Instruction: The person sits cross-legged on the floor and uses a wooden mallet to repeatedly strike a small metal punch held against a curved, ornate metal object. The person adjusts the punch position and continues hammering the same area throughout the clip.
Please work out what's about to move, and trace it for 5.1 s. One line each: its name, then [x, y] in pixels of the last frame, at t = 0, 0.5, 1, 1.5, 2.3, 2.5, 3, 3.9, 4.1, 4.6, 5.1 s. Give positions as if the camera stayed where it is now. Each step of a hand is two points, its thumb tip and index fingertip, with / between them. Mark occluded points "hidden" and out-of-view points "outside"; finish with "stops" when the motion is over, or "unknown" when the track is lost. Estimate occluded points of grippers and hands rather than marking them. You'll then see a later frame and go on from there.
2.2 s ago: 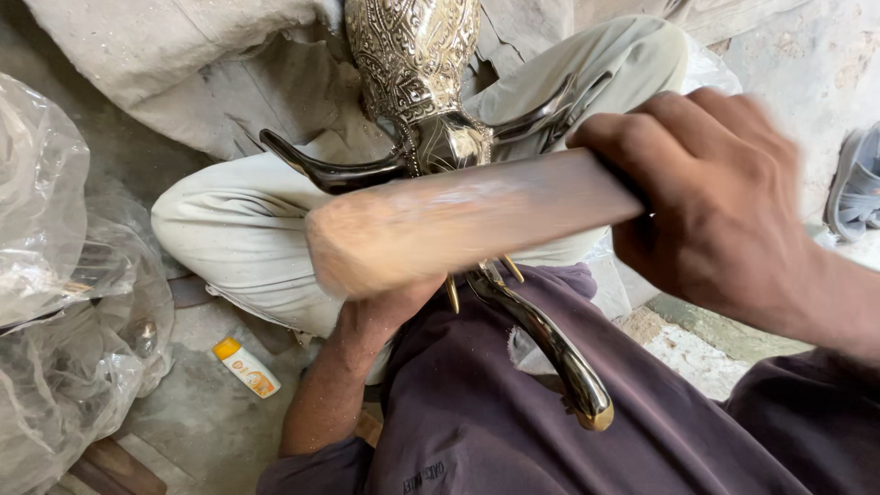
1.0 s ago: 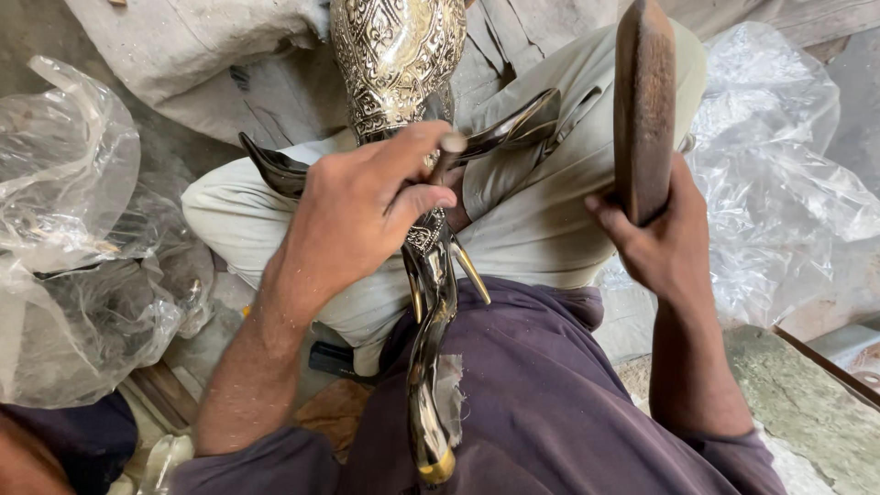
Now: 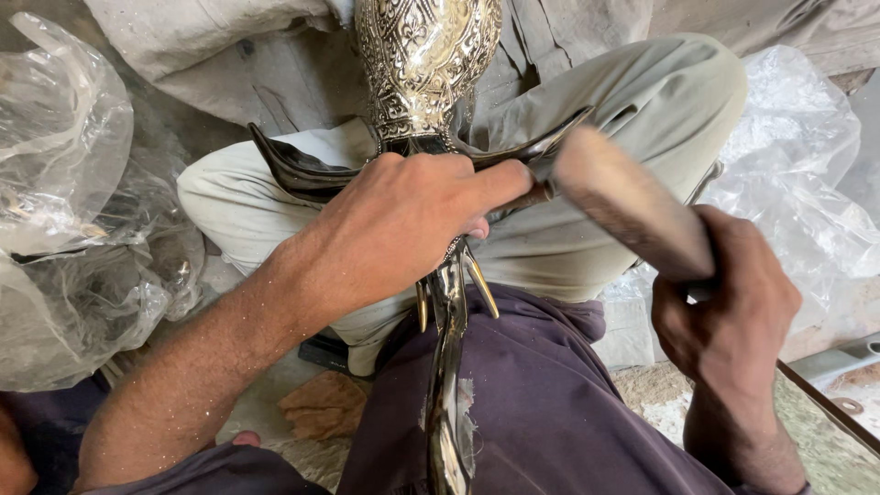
wooden mallet: [660, 231] [728, 222] [673, 213] [693, 190] [766, 145] [667, 169] [518, 237] [543, 239] [530, 271] [670, 221] [687, 209]
small metal punch: [520, 201] [508, 200] [501, 205] [498, 205] [452, 205] [443, 208] hidden hidden hidden [333, 222] [541, 198]
ornate metal elephant figurine: [417, 135] [416, 141] [405, 150] [399, 151] [408, 149] [413, 151] [419, 141] [421, 141] [421, 142] [425, 165] [432, 135]
left hand: [492, 216]/[529, 174] [486, 220]/[507, 182] [475, 226]/[492, 190] [470, 228]/[486, 186] [461, 233]/[448, 185] [457, 233]/[438, 191] [428, 230]/[395, 215] [430, 240]/[421, 233] [434, 254]/[432, 240] [404, 212]/[366, 199] [511, 222]/[527, 187]
right hand: [674, 249]/[696, 205] [672, 268]/[719, 211] [674, 241]/[693, 198] [691, 215]/[711, 177] [717, 195]/[727, 138] [711, 184]/[711, 116] [623, 248]/[583, 167] [643, 245]/[609, 180] [613, 262]/[606, 183] [674, 226]/[701, 185] [660, 259]/[685, 219]

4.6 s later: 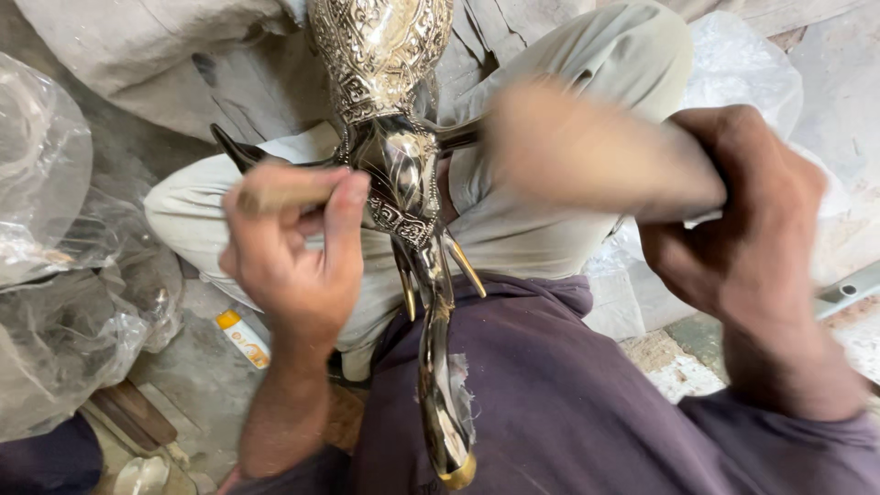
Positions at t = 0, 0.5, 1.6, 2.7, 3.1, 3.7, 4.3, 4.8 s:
wooden mallet: [639, 165] [652, 167] [609, 146] [548, 187] [478, 238] [472, 223] [496, 194] [420, 247]
small metal punch: [296, 194] [511, 159] hidden hidden hidden hidden hidden hidden
ornate metal elephant figurine: [388, 127] [393, 100] [394, 78] [387, 119] [387, 117] [392, 118] [384, 123] [376, 126]
left hand: [372, 179]/[329, 167] [483, 187]/[495, 148] [433, 195]/[429, 160] [428, 234]/[406, 209] [416, 230]/[397, 212] [409, 229]/[398, 233] [402, 222]/[392, 214] [402, 231]/[396, 214]
right hand: [643, 170]/[665, 123] [632, 219]/[652, 176] [695, 142]/[705, 110] [641, 127]/[614, 86] [538, 181]/[572, 121] [581, 141]/[570, 98] [554, 130]/[587, 123] [545, 139]/[527, 112]

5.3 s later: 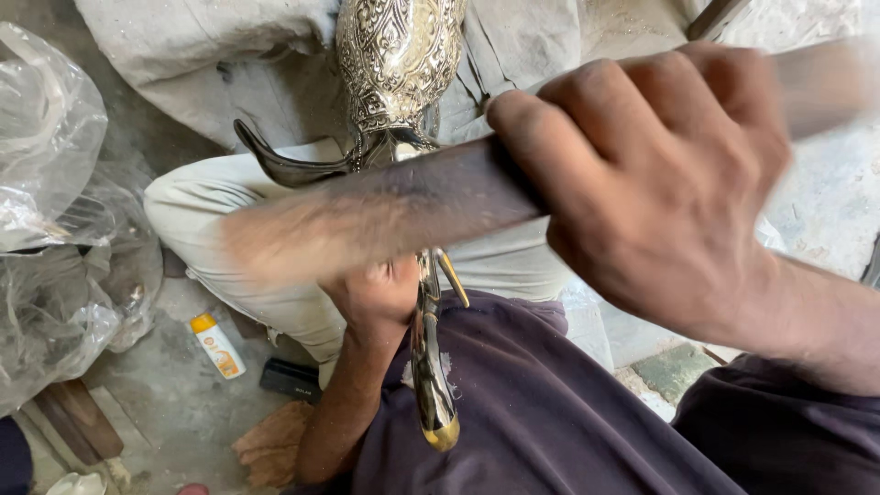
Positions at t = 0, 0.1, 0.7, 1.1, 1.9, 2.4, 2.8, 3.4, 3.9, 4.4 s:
wooden mallet: [474, 186] [428, 211] [411, 221] [437, 210] [409, 235] [406, 261] [395, 250] [366, 311] [388, 258] [379, 327]
left hand: [400, 222]/[389, 214] [397, 230]/[391, 220] [400, 223]/[390, 217] [403, 226]/[393, 216] [404, 238]/[397, 221] [404, 240]/[398, 221] [404, 245]/[400, 223] [387, 254]/[385, 231] [193, 334]/[195, 310] [160, 345]/[174, 313]
right hand: [526, 132]/[519, 105] [530, 144]/[511, 102] [496, 145]/[524, 116] [464, 169]/[483, 136] [453, 166]/[471, 149] [469, 191]/[497, 177] [497, 208]/[493, 177] [417, 240]/[446, 201] [473, 195]/[492, 201] [448, 231]/[457, 200]

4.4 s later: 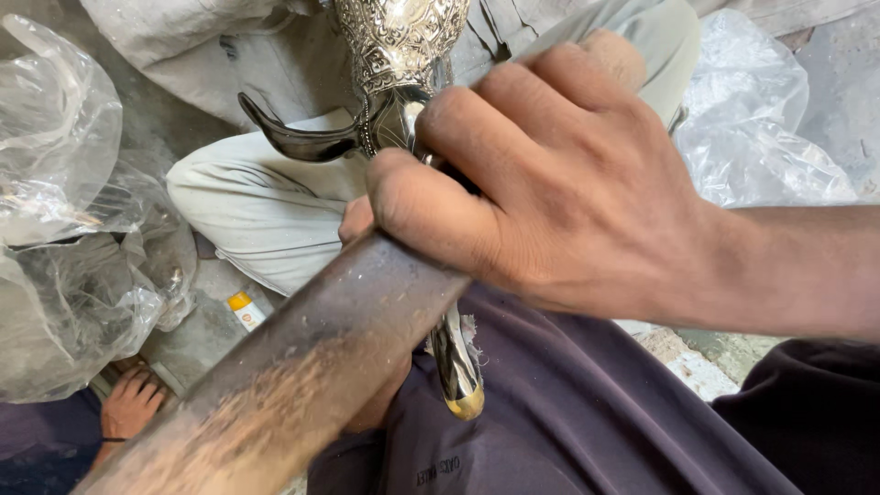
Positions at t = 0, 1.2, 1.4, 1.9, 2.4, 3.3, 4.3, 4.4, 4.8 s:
wooden mallet: [364, 302] [634, 51] [455, 291] [625, 77] [614, 73] [623, 153] [615, 214] [646, 216] [622, 213]
small metal punch: hidden hidden hidden hidden hidden [409, 144] [554, 161] stops
ornate metal elephant figurine: [393, 99] [354, 60] [348, 46] [348, 32] [358, 20] [473, 112] [512, 101] stops
left hand: [203, 335]/[211, 304] [148, 380]/[145, 356] [140, 383]/[136, 360] [128, 383]/[122, 365] [232, 300]/[214, 285] [440, 163]/[421, 128] [540, 185]/[558, 147] stops
right hand: [427, 198]/[431, 164] [475, 183]/[537, 197] [467, 172]/[509, 160] [520, 201]/[557, 216] [517, 176]/[560, 157] [614, 208]/[640, 177] [644, 253]/[660, 204] [642, 252]/[665, 202] [637, 269]/[654, 214]

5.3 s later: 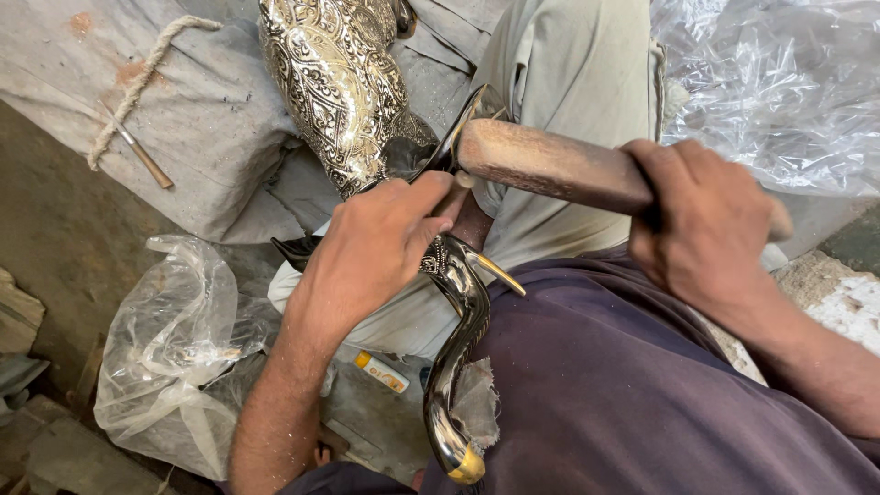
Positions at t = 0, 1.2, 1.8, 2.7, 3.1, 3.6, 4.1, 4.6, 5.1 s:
wooden mallet: [591, 176] [551, 193] [533, 193] [546, 183] [588, 162] [547, 200] [560, 212] [625, 145] [523, 124]
small metal punch: [452, 195] hidden hidden hidden [405, 252] [403, 251] [361, 247] [317, 243] [385, 243]
ornate metal elephant figurine: [371, 172] [365, 201] [363, 203] [349, 208] [358, 210] [355, 208] [356, 209] [362, 212] [377, 208]
left hand: [445, 220]/[438, 185] [408, 269]/[405, 249] [419, 269]/[409, 253] [416, 276]/[405, 248] [417, 274]/[408, 244] [416, 274]/[405, 242] [405, 268]/[406, 243] [355, 248]/[327, 227] [408, 244]/[382, 229]
right hand: [651, 191]/[644, 149] [609, 148]/[583, 132] [583, 142]/[565, 134] [582, 140]/[570, 130] [548, 203]/[547, 163] [591, 219]/[582, 165] [616, 219]/[590, 171] [599, 218]/[649, 147] [563, 179]/[545, 100]

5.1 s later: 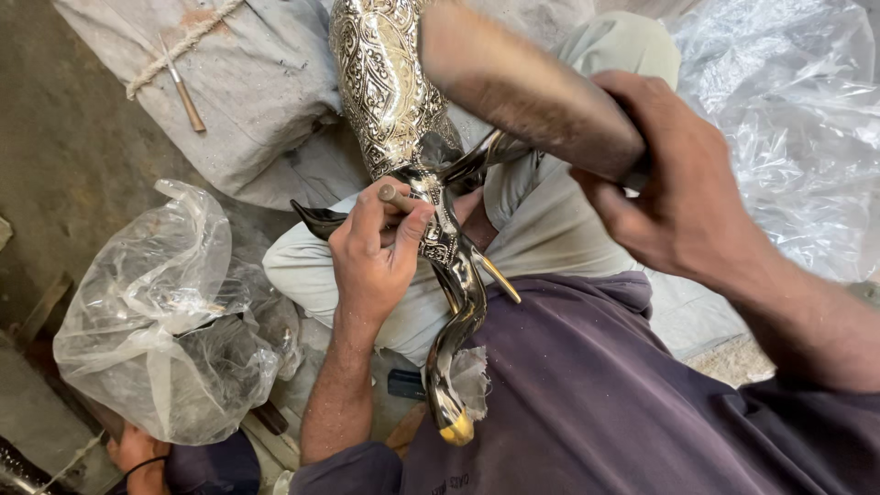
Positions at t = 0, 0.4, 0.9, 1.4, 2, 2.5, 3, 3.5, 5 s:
wooden mallet: [564, 110] [500, 154] [492, 150] [484, 163] [524, 179] [543, 177] [582, 153] [610, 160] [597, 165]
small metal punch: [404, 202] hidden hidden hidden hidden hidden [453, 177] [467, 169] [475, 180]
ornate metal elephant figurine: [406, 168] [393, 131] [397, 135] [384, 150] [393, 165] [391, 165] [391, 161] [379, 155] [383, 156]
left hand: [425, 207]/[403, 189] [416, 212]/[393, 205] [417, 210]/[402, 206] [405, 215]/[390, 212] [425, 216]/[409, 200] [427, 219]/[413, 202] [463, 201]/[451, 161] [466, 197]/[454, 172] [467, 205]/[463, 179]
right hand: [584, 167]/[589, 91] [545, 127]/[491, 93] [552, 114]/[522, 86] [556, 130]/[545, 109] [601, 137]/[567, 111] [614, 161]/[579, 125] [631, 170]/[607, 129] [611, 210]/[612, 156] [594, 214]/[604, 166]

